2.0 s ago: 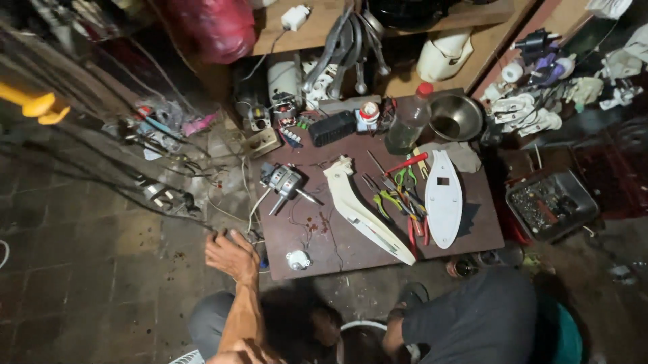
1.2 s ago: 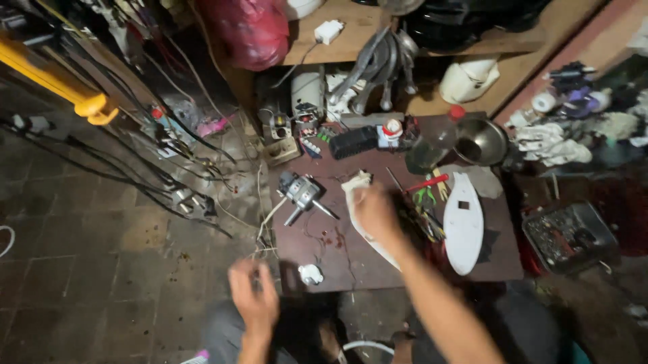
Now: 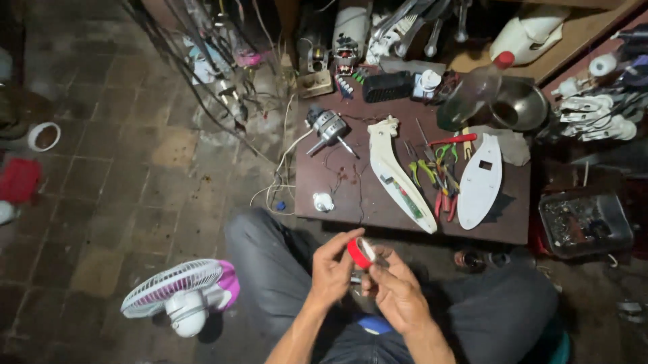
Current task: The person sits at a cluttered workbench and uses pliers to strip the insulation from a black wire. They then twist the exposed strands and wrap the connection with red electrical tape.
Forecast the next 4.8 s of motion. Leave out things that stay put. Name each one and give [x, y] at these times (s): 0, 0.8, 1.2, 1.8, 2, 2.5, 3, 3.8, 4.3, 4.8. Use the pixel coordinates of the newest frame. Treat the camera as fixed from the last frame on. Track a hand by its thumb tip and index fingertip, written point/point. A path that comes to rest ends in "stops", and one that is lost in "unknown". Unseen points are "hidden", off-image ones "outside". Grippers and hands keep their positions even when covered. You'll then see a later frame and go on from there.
roll of red electrical tape: [360, 253] [364, 278] [368, 274] [369, 267] [370, 266] [368, 268] [372, 269] [367, 267] [364, 276] [376, 243]
left hand: [356, 244]/[363, 232] [357, 271]/[358, 254] [356, 264]/[362, 249] [362, 264]/[360, 245] [357, 261]/[361, 245] [355, 268]/[357, 253] [359, 264]/[362, 252] [358, 265]/[359, 256] [359, 272]/[360, 273] [367, 238]/[370, 233]
right hand: [372, 268]/[374, 252] [377, 284]/[384, 275] [374, 281]/[389, 271] [381, 274]/[395, 267] [379, 274]/[386, 266] [376, 281]/[386, 273] [383, 277]/[387, 269] [379, 276]/[390, 273] [373, 284]/[377, 288] [374, 255]/[380, 254]

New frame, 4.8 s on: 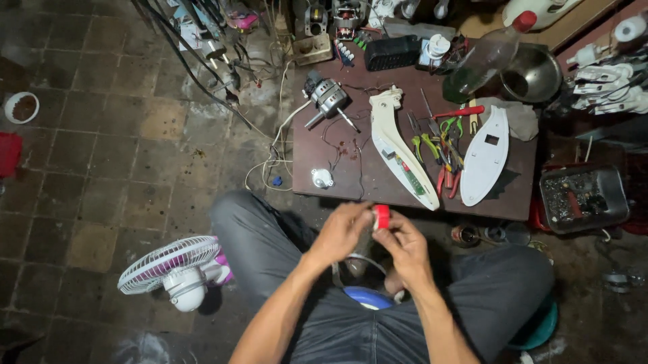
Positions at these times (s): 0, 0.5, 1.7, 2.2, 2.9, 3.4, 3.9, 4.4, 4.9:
roll of red electrical tape: [381, 217] [400, 219] [348, 200] [351, 199] [353, 198] [347, 203] [347, 209] [346, 207] [341, 188]
small round silver motor: [322, 178] [330, 177] [323, 210] [323, 206] hidden hidden hidden hidden [324, 185]
thin black wire: [360, 174] [360, 174] [352, 176] [353, 176] [354, 176] [352, 169] [347, 164] hidden hidden
left hand: [371, 212]/[373, 207] [339, 178]/[332, 172] [337, 206]/[339, 198] [340, 201]/[339, 197] [340, 196]/[340, 201] [339, 201]/[334, 203] [340, 202]/[335, 207] [336, 200]/[335, 204] [336, 194]/[333, 176]
right hand: [378, 229]/[383, 229] [402, 226]/[400, 209] [344, 206]/[349, 195] [344, 208]/[352, 196] [348, 203]/[355, 194] [349, 198]/[350, 196] [344, 202]/[349, 202] [349, 200]/[347, 194] [346, 187]/[351, 181]

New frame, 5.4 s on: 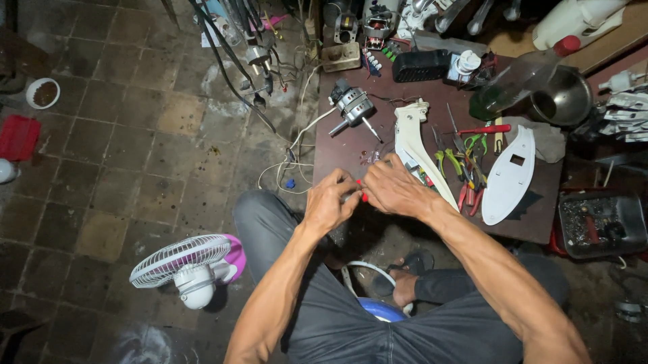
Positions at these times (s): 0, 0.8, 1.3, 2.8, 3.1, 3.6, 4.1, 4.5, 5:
roll of red electrical tape: [362, 192] [356, 171] [358, 172] [374, 189] [374, 186] [381, 188] [375, 177] stops
small round silver motor: hidden hidden [339, 193] hidden [361, 201] [366, 203] [362, 190] [363, 193] [365, 196]
left hand: [361, 195]/[359, 193] [355, 191]/[353, 187] [355, 187]/[335, 175] [363, 180]/[366, 180] [362, 185]/[366, 187] [372, 193]/[370, 191] [361, 173]/[362, 177] stops
right hand: [366, 191]/[374, 189] [362, 176]/[365, 152] [355, 185]/[362, 156] [361, 207]/[373, 175] [362, 191]/[367, 177] [376, 190]/[371, 177] [366, 185]/[370, 165] [364, 188]/[369, 166] [366, 178]/[370, 169]

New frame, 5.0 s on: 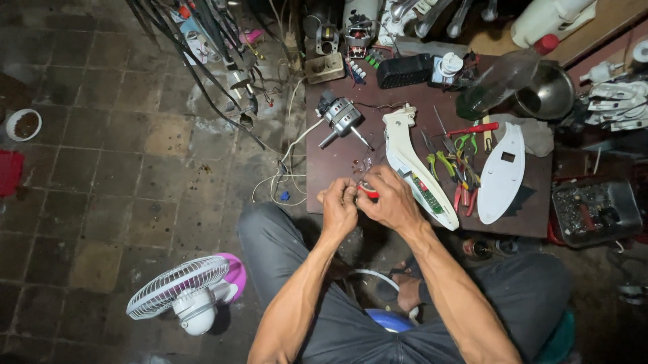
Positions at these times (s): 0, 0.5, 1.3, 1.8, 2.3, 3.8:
left hand: [353, 187]/[356, 189] [369, 199]/[364, 191] [356, 186]/[357, 185] [349, 186]/[352, 184] [354, 189]/[359, 189] [333, 174]/[334, 178]
right hand: [358, 190]/[362, 180] [370, 198]/[366, 184] [360, 196]/[363, 175] [357, 195]/[359, 174] [363, 195]/[360, 185] [356, 198]/[362, 199]

